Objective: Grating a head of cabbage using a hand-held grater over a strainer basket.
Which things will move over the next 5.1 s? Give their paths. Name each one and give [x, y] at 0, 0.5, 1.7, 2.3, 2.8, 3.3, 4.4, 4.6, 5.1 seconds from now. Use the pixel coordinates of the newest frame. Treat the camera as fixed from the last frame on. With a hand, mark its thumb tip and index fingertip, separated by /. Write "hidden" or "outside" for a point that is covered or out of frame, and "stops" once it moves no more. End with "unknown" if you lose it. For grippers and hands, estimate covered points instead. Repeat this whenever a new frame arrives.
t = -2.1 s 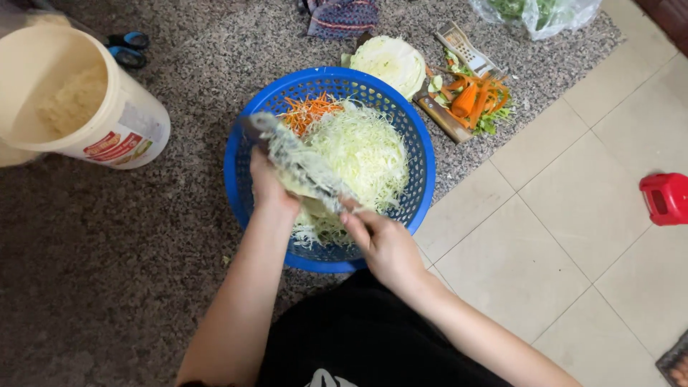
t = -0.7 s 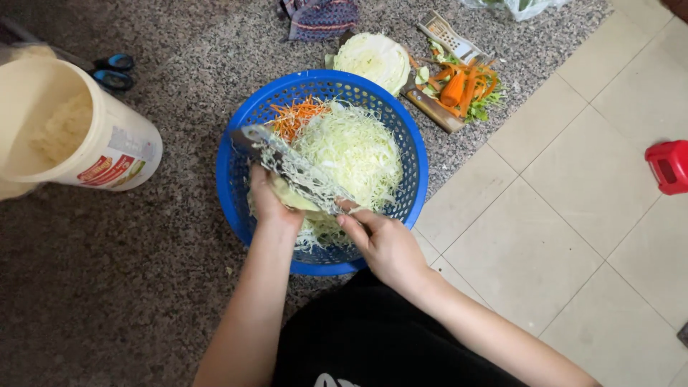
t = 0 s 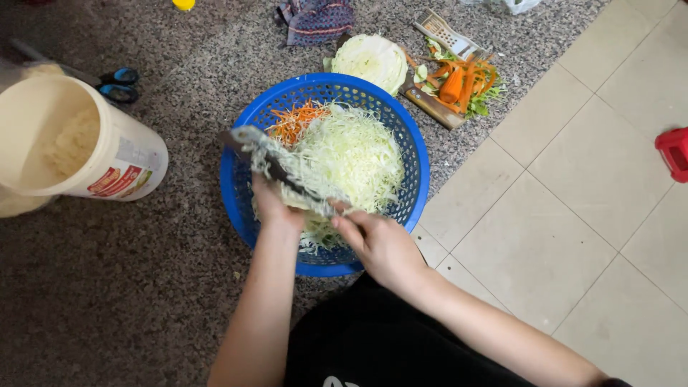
wide-bladed cabbage grater with wooden handle: [303, 190] [306, 211] [313, 173] [304, 201] [313, 206] [308, 202] [373, 220] [361, 185] [346, 166]
cabbage wedge: [297, 195] [286, 173] [304, 193] [286, 182] [281, 188] [281, 183] [240, 218] [252, 215] [275, 201]
left hand: [255, 161]/[284, 145] [253, 154]/[277, 144] [273, 167]/[290, 159] [245, 161]/[272, 151] [243, 165]/[262, 150] [243, 156]/[267, 145] [207, 206]/[228, 191] [223, 195]/[241, 189] [247, 186]/[263, 181]
right hand: [337, 223]/[337, 214] [348, 247]/[345, 234] [343, 202]/[343, 201] [338, 236]/[335, 222] [348, 235]/[347, 231] [339, 237]/[336, 221] [414, 256]/[423, 246] [405, 211]/[401, 197] [378, 209]/[378, 196]

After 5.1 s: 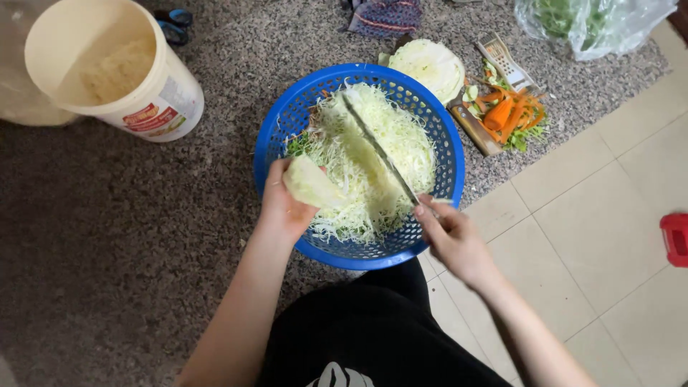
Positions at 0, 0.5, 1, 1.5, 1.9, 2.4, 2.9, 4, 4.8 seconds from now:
wide-bladed cabbage grater with wooden handle: [393, 170] [336, 195] [344, 175] [350, 185] [343, 189] [354, 178] [344, 214] [346, 199] [359, 168]
cabbage wedge: [311, 183] [309, 177] [331, 181] [324, 180] [321, 175] [327, 179] [320, 168] [324, 174] [336, 188]
left hand: [289, 160]/[306, 160] [284, 147]/[304, 133] [310, 155]/[324, 146] [308, 148]/[320, 143] [306, 146]/[319, 142] [304, 149]/[324, 138] [285, 143]/[317, 129] [291, 144]/[323, 136] [317, 155]/[345, 151]
right hand: [414, 220]/[414, 208] [364, 240]/[368, 238] [371, 211]/[374, 217] [378, 223]/[383, 233] [372, 229]/[374, 231] [372, 224]/[375, 226] [377, 256]/[376, 244] [370, 239]/[370, 243] [378, 216]/[379, 219]

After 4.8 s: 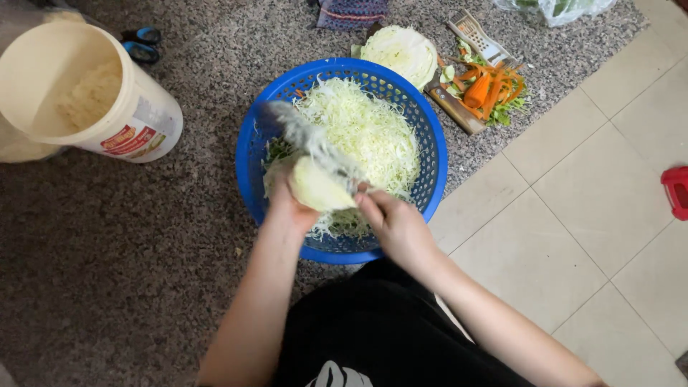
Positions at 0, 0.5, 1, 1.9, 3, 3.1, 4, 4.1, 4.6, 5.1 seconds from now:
wide-bladed cabbage grater with wooden handle: [334, 163] [355, 180] [350, 178] [340, 178] [324, 169] [319, 199] [332, 171] [331, 180] [318, 205] [328, 175]
cabbage wedge: [318, 186] [305, 180] [293, 181] [302, 176] [316, 175] stops
left hand: [294, 155]/[322, 148] [277, 161]/[302, 152] [276, 155]/[293, 148] [280, 150]/[292, 144] [293, 150]/[311, 139] [273, 149]/[301, 134] [297, 152]/[313, 140] [292, 148]/[312, 137] [280, 147]/[309, 143] [293, 151]/[312, 140]
right hand: [359, 208]/[362, 212] [372, 230]/[378, 206] [365, 233]/[367, 205] [367, 216]/[368, 200] [350, 209]/[353, 214] [352, 232]/[358, 240] [350, 214]/[357, 220] [356, 211]/[365, 224] [340, 242]/[346, 238] [347, 207]/[352, 214]

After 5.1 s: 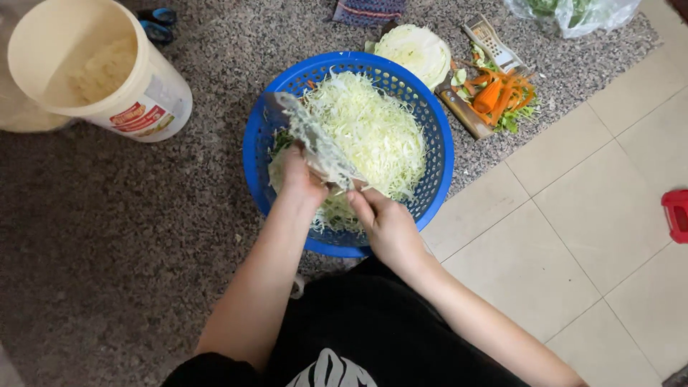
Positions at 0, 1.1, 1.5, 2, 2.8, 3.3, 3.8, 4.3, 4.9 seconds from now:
wide-bladed cabbage grater with wooden handle: [334, 164] [332, 181] [333, 187] [340, 173] [343, 182] [349, 159] [355, 154] [350, 162] [344, 178]
cabbage wedge: [320, 170] hidden hidden hidden [317, 144] [324, 165] [331, 166] [323, 165] [323, 152]
left hand: [299, 140]/[319, 131] [277, 130]/[311, 121] [286, 132]/[321, 131] [298, 129]/[325, 124] [314, 130]/[337, 124] [309, 132]/[330, 129] [315, 132]/[335, 126] [313, 129]/[323, 135] [303, 124]/[336, 127]
right hand: [352, 198]/[356, 206] [354, 225]/[367, 237] [355, 232]/[357, 217] [358, 213]/[365, 224] [365, 229]/[364, 218] [362, 196]/[366, 209] [372, 188]/[370, 192] [368, 196]/[365, 200] [362, 227]/[368, 212]

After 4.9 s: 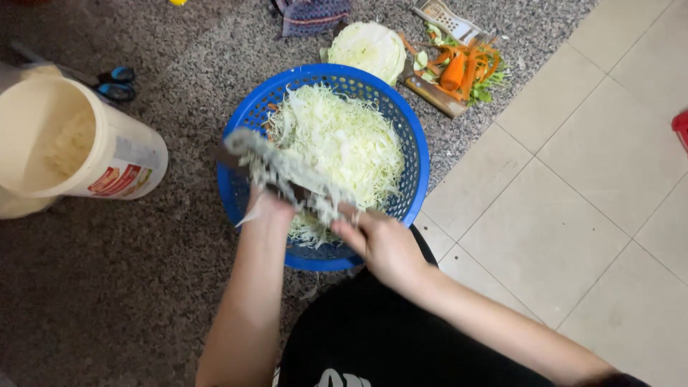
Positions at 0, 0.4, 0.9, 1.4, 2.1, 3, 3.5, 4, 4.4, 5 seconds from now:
wide-bladed cabbage grater with wooden handle: [306, 192] [323, 180] [306, 190] [313, 165] [308, 203] [308, 180] [313, 179] [304, 166] [318, 150] [312, 180]
cabbage wedge: [290, 168] [295, 175] [289, 156] [301, 182] [276, 162] hidden hidden [294, 175] [302, 172] [308, 175]
left hand: [262, 148]/[295, 139] [264, 146]/[291, 137] [264, 154]/[284, 151] [264, 156]/[293, 144] [256, 151]/[277, 145] [261, 147]/[288, 142] [276, 147]/[296, 142] [265, 145]/[294, 133] [273, 147]/[306, 141] [264, 138]/[292, 139]
right hand: [336, 236]/[342, 218] [352, 206]/[356, 221] [341, 234]/[349, 237] [332, 202]/[336, 211] [339, 241]/[341, 240] [333, 224]/[340, 229] [338, 220]/[345, 220] [331, 198]/[336, 206] [343, 179]/[335, 187] [345, 211]/[353, 225]

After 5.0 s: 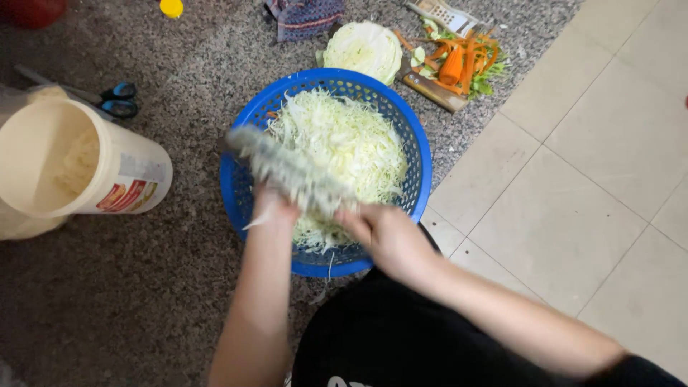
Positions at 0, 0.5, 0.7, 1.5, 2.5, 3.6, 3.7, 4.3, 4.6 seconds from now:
wide-bladed cabbage grater with wooden handle: [311, 186] [310, 149] [309, 195] [303, 173] [326, 159] [326, 167] stops
cabbage wedge: [308, 181] [313, 183] [282, 164] [303, 196] [280, 200] [468, 40] [481, 33] [408, 95] [408, 95]
left hand: [263, 146]/[291, 146] [302, 157]/[316, 146] [276, 153]/[301, 143] [276, 168]/[309, 155] [247, 188]/[268, 180] [302, 190]/[293, 187] [298, 187]/[289, 184] [262, 181]/[233, 173] [244, 195]/[221, 179]
right hand: [343, 216]/[353, 229] [333, 185]/[334, 199] [342, 224]/[349, 233] [330, 206]/[331, 210] [341, 221]/[341, 206] [466, 43]/[467, 48] [477, 34]/[479, 44] [300, 221]/[290, 206] [283, 225]/[279, 215]

